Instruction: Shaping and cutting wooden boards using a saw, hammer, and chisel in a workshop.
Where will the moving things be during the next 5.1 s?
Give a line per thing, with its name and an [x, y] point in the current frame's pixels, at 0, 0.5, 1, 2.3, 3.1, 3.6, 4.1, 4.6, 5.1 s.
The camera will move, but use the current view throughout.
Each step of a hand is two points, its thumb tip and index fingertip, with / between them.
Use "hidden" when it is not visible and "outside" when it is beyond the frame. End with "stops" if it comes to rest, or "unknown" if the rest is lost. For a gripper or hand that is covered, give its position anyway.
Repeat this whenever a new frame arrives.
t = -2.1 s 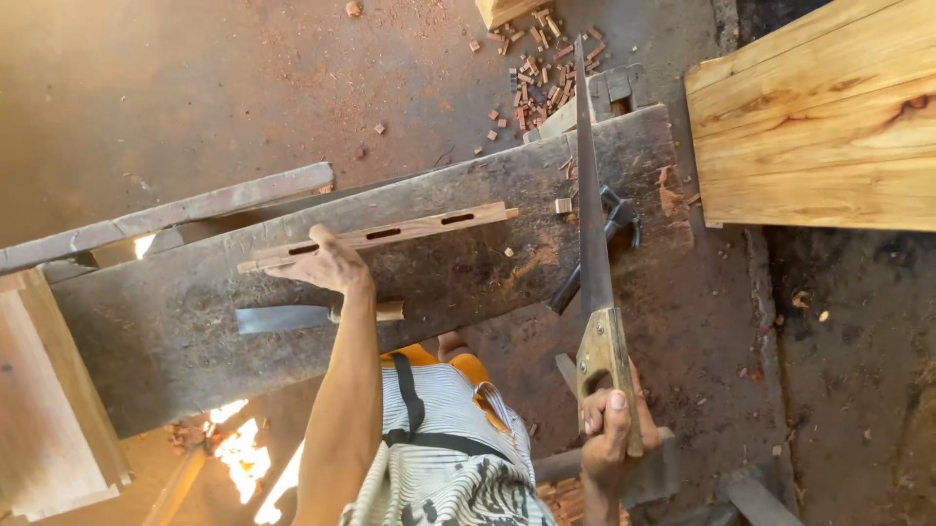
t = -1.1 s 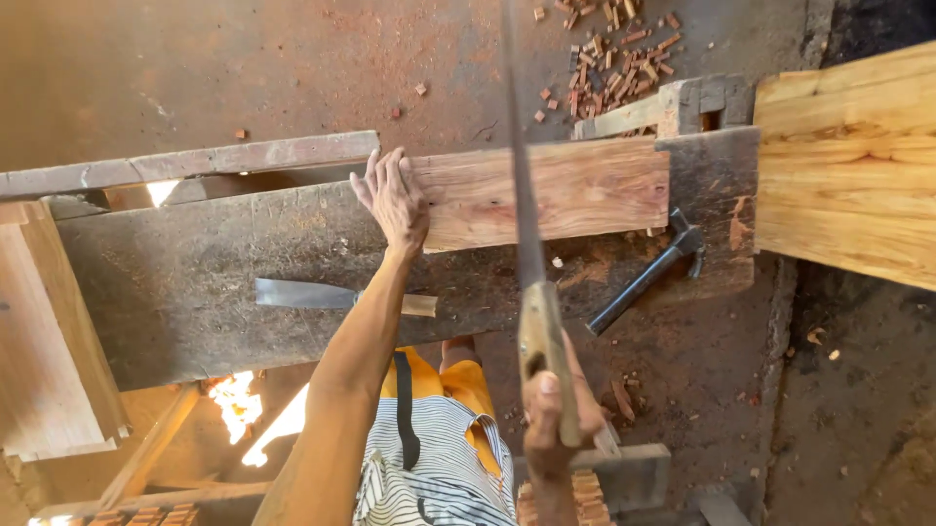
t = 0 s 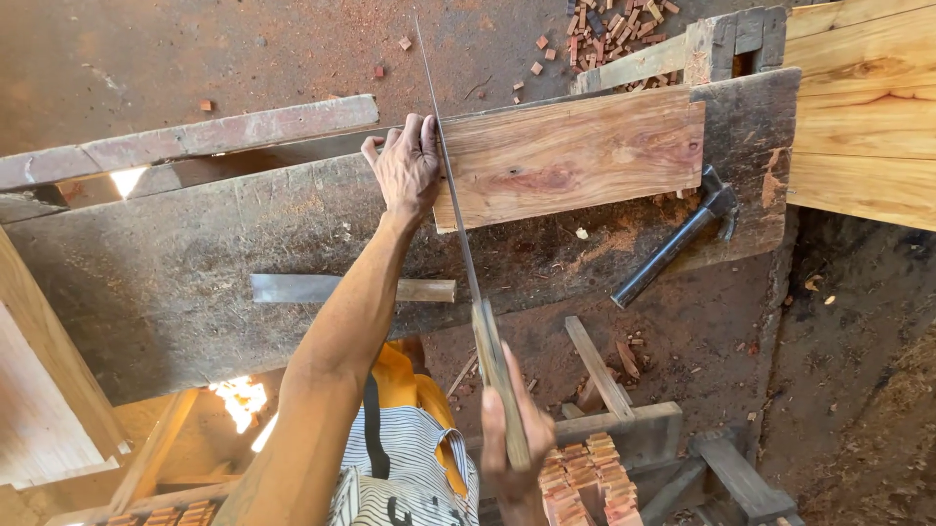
hand saw with wooden handle: [465, 248] [477, 287] [452, 151] [455, 225] [473, 282] [453, 222] [443, 200] [450, 213] [442, 176]
left hand: [430, 123]/[426, 130] [429, 118]/[429, 122] [427, 121]/[427, 130] [426, 126]/[428, 133] [425, 129]/[424, 137] [426, 133]/[425, 146] stops
right hand: [499, 395]/[510, 354] [518, 468]/[540, 419] [479, 258]/[491, 222] [485, 361]/[502, 319] [511, 443]/[527, 399] [484, 362]/[502, 323] [477, 336]/[491, 297] [484, 349]/[499, 310] [473, 303]/[484, 267]

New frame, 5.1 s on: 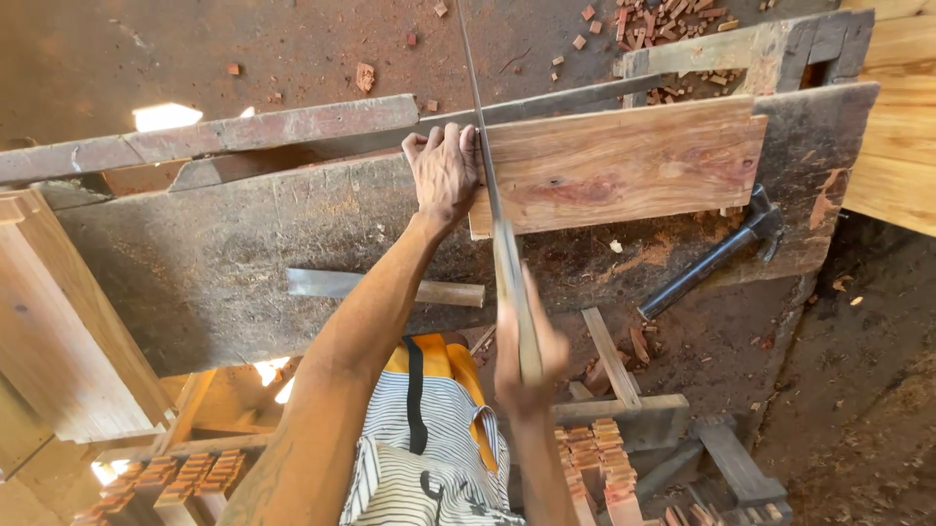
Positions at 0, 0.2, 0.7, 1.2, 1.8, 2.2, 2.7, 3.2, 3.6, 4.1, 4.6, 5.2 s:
hand saw with wooden handle: [491, 190] [507, 302] [489, 185] [722, 169] [745, 322] outside [683, 222] [644, 190] [622, 163] stops
reddish board with mortise slots: [610, 167] [593, 160] [567, 156] [506, 133] [602, 230] [794, 515] outside outside outside outside outside outside
left hand: [468, 129]/[464, 141] [469, 130]/[465, 144] [474, 132]/[466, 145] [455, 130]/[450, 108] [510, 190]/[488, 157] [512, 288]/[490, 260] [559, 463]/[532, 453] [560, 511]/outside outside outside [249, 505]/[286, 462] [350, 499]/[383, 470]
right hand: [510, 323]/[524, 285] [524, 396]/[542, 354] [517, 310]/[531, 272] [618, 439]/[622, 421] [730, 492]/[677, 494] [798, 508]/outside [605, 332]/[618, 300] [590, 322]/[600, 299] [564, 463]/[607, 443] [348, 518]/[387, 476] outside/[250, 496] [366, 359]/[383, 345]

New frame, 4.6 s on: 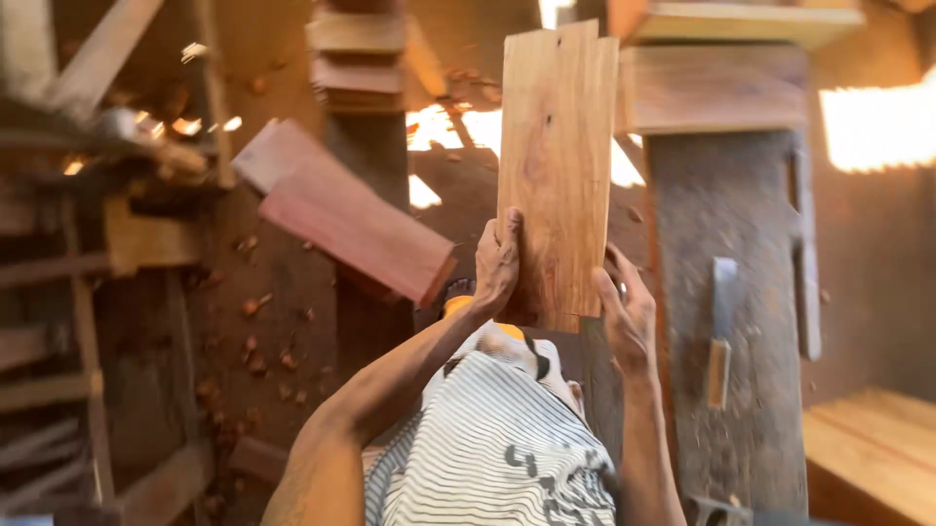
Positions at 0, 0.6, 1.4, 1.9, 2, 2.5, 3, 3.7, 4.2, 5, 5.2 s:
reddish board with mortise slots: [556, 175] [358, 209] [369, 87] [369, 87] [369, 87] hidden hidden hidden hidden hidden hidden
light board with rebated end and purple knot: [712, 88] [712, 88] [712, 88] [712, 88] [712, 88] [708, 43] [870, 221] outside [681, 436] [653, 439] [653, 439]
wide chisel with wooden handle: [721, 333] [721, 333] [721, 333] [721, 333] [721, 333] [721, 333] [721, 333] [648, 484] [548, 482] [661, 509] [683, 495]
left hand: [511, 213]/[508, 234] [358, 258]/[371, 288] [437, 193]/[397, 172] [590, 96]/[591, 21] [606, 95]/[615, 15] [624, 122]/[667, 47] [643, 238]/[759, 188] [639, 463]/[724, 469] [622, 406]/[681, 426] [637, 480]/[645, 495] [660, 476]/[671, 476]
right hand: [599, 272]/[602, 254] [619, 320]/[605, 323] [585, 307]/[577, 309] [550, 331]/[542, 329] [550, 327]/[542, 325] [589, 252]/[593, 255] [712, 238]/[713, 243] [612, 465]/[639, 485] [508, 495]/[513, 500] outside outside

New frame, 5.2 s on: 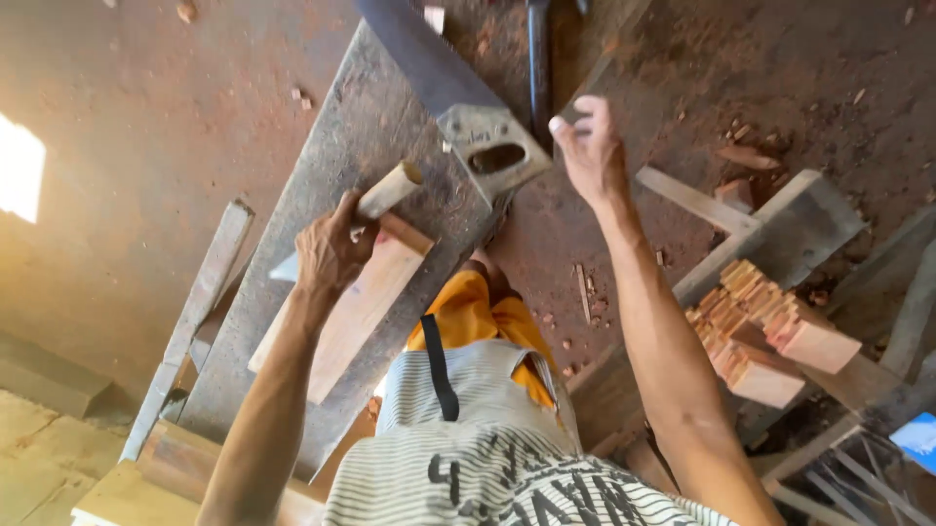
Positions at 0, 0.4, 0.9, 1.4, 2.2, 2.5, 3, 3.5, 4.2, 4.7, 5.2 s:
wide chisel with wooden handle: [351, 219] [262, 211] [284, 218] [292, 186] [311, 201] [289, 205] [293, 209] [297, 213] [332, 257] [324, 254] [317, 251]
claw hammer with dark handle: [540, 58] [582, 54] [575, 123] [531, 256] [499, 272] [493, 268] [442, 290] [412, 276] [406, 302] [406, 384] [416, 297]
left hand: [374, 219]/[361, 200] [289, 199]/[287, 186] [319, 189]/[307, 209] [313, 187]/[303, 160] [340, 202]/[315, 175] [328, 177]/[324, 197] [382, 219]/[363, 219] [342, 195]/[339, 199] [357, 240]/[355, 237] [368, 234]/[359, 219] [369, 245]/[348, 224]
right hand: [556, 120]/[580, 103] [580, 99]/[590, 87] [569, 198]/[579, 201] [522, 312]/[539, 319] [503, 333]/[521, 331] [503, 340]/[520, 335] [482, 377]/[501, 350] [462, 342]/[497, 324] [460, 350]/[488, 325] [475, 440]/[507, 394] [473, 360]/[502, 335]

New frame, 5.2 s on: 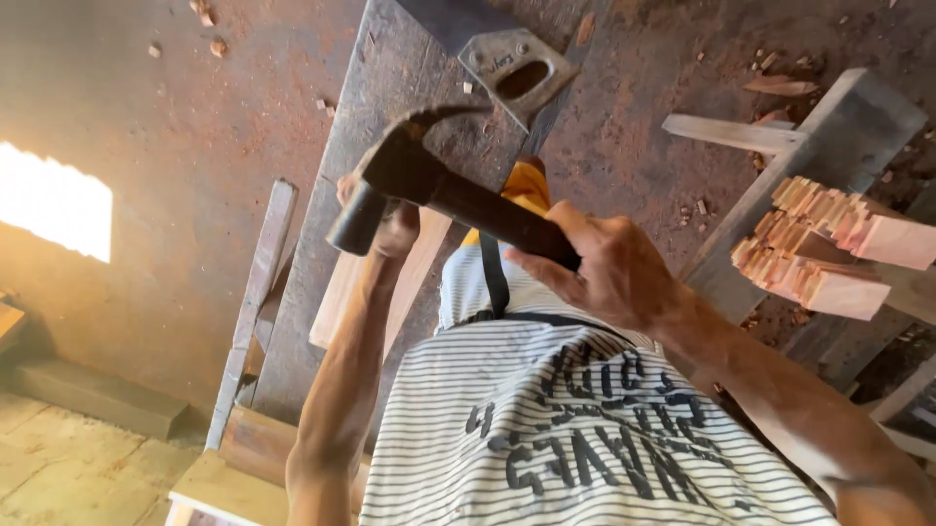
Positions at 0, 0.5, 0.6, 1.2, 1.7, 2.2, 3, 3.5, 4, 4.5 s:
wide chisel with wooden handle: [373, 202] [422, 218] [398, 209] hidden hidden [433, 232] [400, 216] [389, 216] [373, 199] [354, 179]
claw hammer with dark handle: [461, 202] [467, 223] [468, 214] [492, 276] [490, 218] [481, 234] [526, 229] [471, 231] [469, 310] [469, 211]
left hand: [418, 185]/[398, 169] [446, 192]/[442, 188] [432, 182]/[429, 181] [461, 195]/[457, 200] [486, 176]/[479, 169] [465, 198]/[463, 207] [453, 180]/[440, 179] [430, 182]/[427, 190] [490, 220]/[537, 161] [386, 131]/[388, 154]
right hand: [523, 260]/[552, 240] [525, 270]/[554, 244] [525, 261]/[555, 240] [549, 303]/[573, 265] [563, 278]/[591, 261] [541, 283]/[579, 262] [567, 290]/[586, 278] [524, 280]/[552, 256] [546, 324]/[562, 272] [523, 269]/[555, 244]

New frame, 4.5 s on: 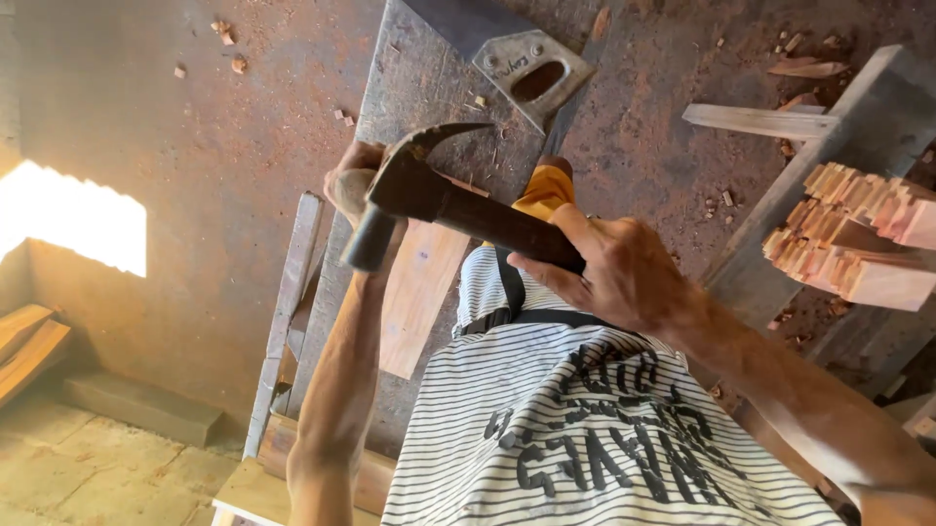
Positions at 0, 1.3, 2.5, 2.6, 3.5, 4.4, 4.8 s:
wide chisel with wooden handle: [358, 187] [387, 200] [355, 153] [371, 120] [549, 134] [532, 143] [551, 134]
claw hammer with dark handle: [468, 212] [410, 243] [524, 231] [578, 221] [763, 172] [766, 85] [774, 129]
left hand: [387, 139]/[390, 161] [417, 171]/[411, 191] [390, 121]/[384, 141] [399, 101]/[374, 82] [608, 64]/[595, 77] [594, 87]/[582, 71] [610, 57]/[595, 86]
right hand: [524, 267]/[556, 241] [488, 268]/[513, 239] [540, 268]/[558, 254] [565, 248]/[582, 240] [719, 173]/[727, 182] [713, 50]/[729, 62] [764, 45]/[745, 83]

